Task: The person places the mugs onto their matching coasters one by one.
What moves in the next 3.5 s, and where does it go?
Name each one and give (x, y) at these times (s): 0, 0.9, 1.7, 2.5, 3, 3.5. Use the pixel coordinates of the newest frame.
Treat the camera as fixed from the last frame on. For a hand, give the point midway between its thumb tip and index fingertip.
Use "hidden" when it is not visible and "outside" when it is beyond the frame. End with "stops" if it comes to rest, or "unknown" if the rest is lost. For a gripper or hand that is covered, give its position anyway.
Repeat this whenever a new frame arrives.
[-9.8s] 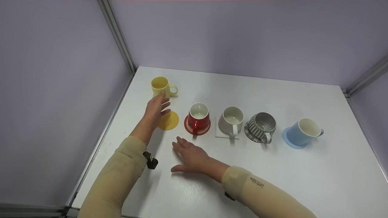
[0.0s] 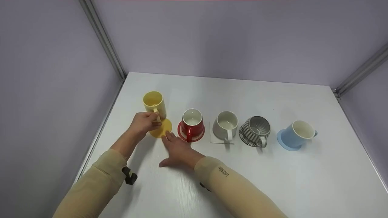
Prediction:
yellow mug: (155, 106) (156, 114) (158, 118) stops
left hand: (158, 116) (156, 125) (155, 130) (155, 131) stops

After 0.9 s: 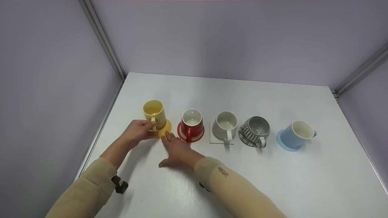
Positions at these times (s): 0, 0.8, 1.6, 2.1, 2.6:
left hand: (155, 125) (155, 130) (154, 132) stops

